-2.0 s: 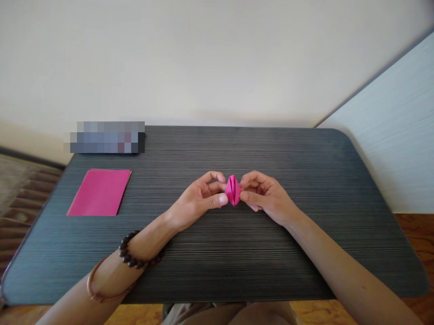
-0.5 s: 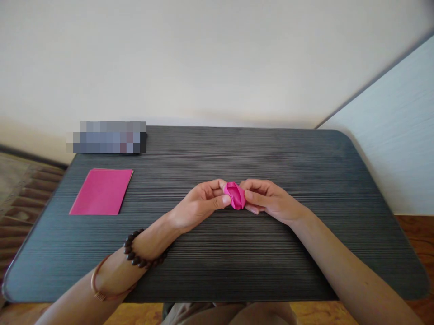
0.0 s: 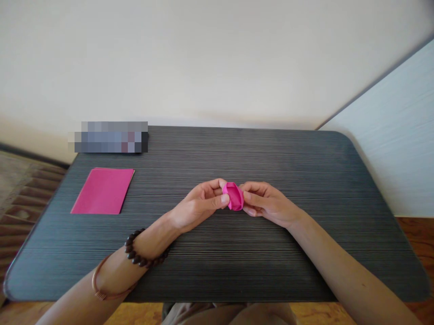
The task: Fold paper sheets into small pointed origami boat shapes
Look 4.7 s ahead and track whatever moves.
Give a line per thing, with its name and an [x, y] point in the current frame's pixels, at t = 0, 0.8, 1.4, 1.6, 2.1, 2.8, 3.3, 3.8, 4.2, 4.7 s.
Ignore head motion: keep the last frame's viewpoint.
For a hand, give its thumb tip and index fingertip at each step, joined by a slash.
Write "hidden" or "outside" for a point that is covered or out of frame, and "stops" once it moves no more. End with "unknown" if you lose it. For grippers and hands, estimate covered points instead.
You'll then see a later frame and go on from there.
magenta origami boat: [233, 196] [234, 187] [229, 189] [229, 187] [230, 194] [230, 195] [231, 199] [230, 192] [230, 195] [230, 183]
left hand: [230, 197]/[230, 193] [234, 198]/[232, 183] [231, 191]/[224, 189] [234, 199]/[228, 189] [237, 206]/[234, 197] [236, 205]/[229, 208] [234, 208]/[234, 212] [236, 203]/[234, 201] [228, 193]/[229, 193] [218, 179]/[216, 181]
right hand: [243, 195]/[241, 203] [244, 187]/[245, 195] [237, 193]/[236, 189] [239, 190]/[237, 188] [238, 191]/[235, 192] [238, 192]/[237, 195] [234, 195]/[234, 198] [239, 191]/[235, 192] [236, 195]/[235, 194] [245, 184]/[243, 184]

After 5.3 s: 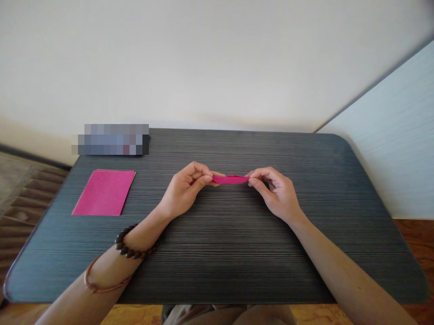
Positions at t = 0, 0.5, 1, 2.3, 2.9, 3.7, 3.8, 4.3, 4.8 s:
magenta origami boat: [231, 180] [225, 188] [225, 191] [231, 194] [231, 196] [229, 197] [229, 197] [235, 193] [231, 185]
left hand: [211, 176]/[208, 178] [226, 197]/[226, 180] [225, 198]/[228, 180] [225, 202]/[228, 200] [224, 201]/[229, 197] [220, 195]/[225, 192] [220, 196]/[222, 190] [215, 214]/[233, 203] [223, 210]/[228, 189]
right hand: [252, 181]/[250, 181] [244, 190]/[243, 189] [238, 193]/[241, 192] [233, 196]/[235, 195] [238, 195]/[237, 195] [238, 194]/[239, 197] [238, 195]/[239, 196] [247, 203]/[238, 195] [234, 214]/[235, 190]

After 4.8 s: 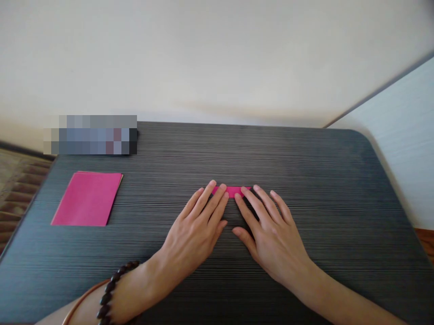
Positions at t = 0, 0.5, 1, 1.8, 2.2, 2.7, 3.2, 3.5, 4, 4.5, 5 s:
left hand: [223, 220]/[229, 196] [220, 221]/[221, 197] [222, 217]/[227, 196] [221, 218]/[228, 196] [221, 221]/[222, 197] [218, 205]/[222, 196] [215, 199]/[222, 200] [218, 198]/[224, 197] [220, 199]/[226, 193] [221, 193]/[220, 194] [222, 194]/[221, 195]
right hand: [235, 226]/[236, 197] [234, 225]/[239, 196] [231, 222]/[233, 193] [228, 218]/[232, 189] [233, 224]/[239, 195] [240, 209]/[238, 196] [242, 201]/[236, 202] [242, 203]/[234, 202] [240, 200]/[233, 193] [236, 192]/[234, 193] [238, 192]/[234, 193]

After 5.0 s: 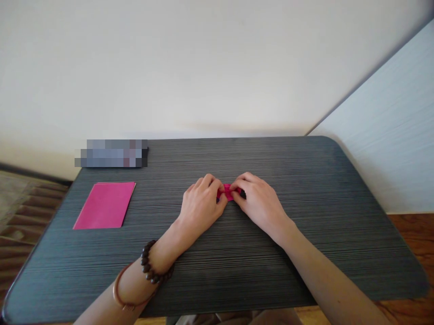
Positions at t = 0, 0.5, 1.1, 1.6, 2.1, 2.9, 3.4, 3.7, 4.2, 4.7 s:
left hand: [221, 192]/[220, 194] [220, 190]/[222, 188] [220, 191]/[223, 193] [218, 192]/[217, 186] [218, 190]/[215, 185] [221, 191]/[223, 188] [221, 189]/[224, 186] [222, 188]/[223, 188] [223, 189]/[225, 185] [218, 188]/[219, 184]
right hand: [234, 190]/[231, 192] [233, 190]/[230, 192] [234, 188]/[230, 191] [233, 190]/[228, 183] [242, 191]/[239, 189] [233, 188]/[231, 188] [231, 186]/[229, 190] [232, 187]/[229, 187] [234, 192]/[230, 182] [243, 188]/[241, 184]

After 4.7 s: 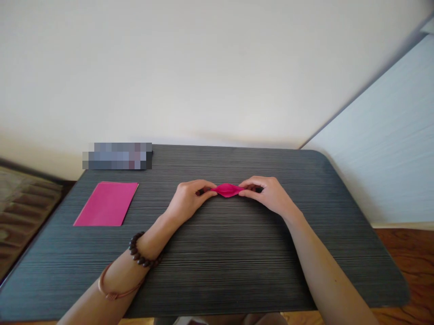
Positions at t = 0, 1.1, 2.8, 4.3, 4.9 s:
magenta origami boat: [228, 190] [225, 181] [316, 160] stops
magenta square paper sheet: [106, 204] [106, 204] [106, 204] [113, 199] [208, 178]
left hand: [216, 193]/[217, 189] [211, 184]/[212, 178] [219, 199]/[224, 196] [134, 198]/[138, 183] [223, 189]/[225, 169]
right hand: [239, 194]/[238, 190] [243, 180]/[240, 180] [306, 171]/[305, 168] [208, 200]/[207, 196] [224, 184]/[220, 177]

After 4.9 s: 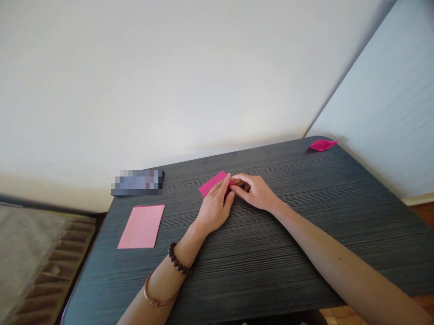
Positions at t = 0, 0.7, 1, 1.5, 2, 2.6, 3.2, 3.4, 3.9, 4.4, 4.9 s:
magenta square paper sheet: [216, 185] [231, 196] [229, 199] [230, 197] [232, 202] [231, 196] stops
left hand: [233, 193]/[231, 174] [228, 193]/[220, 174] [225, 193]/[223, 186] [220, 189]/[225, 191] [226, 196]/[229, 191] [225, 190]/[227, 190] [226, 194]/[225, 191] stops
right hand: [232, 188]/[228, 182] [245, 189]/[239, 184] [237, 194]/[235, 192] [239, 193]/[230, 188] [248, 199]/[229, 194] [239, 195]/[235, 186] [240, 194]/[237, 188] [240, 194]/[238, 187] [240, 196]/[238, 187] stops

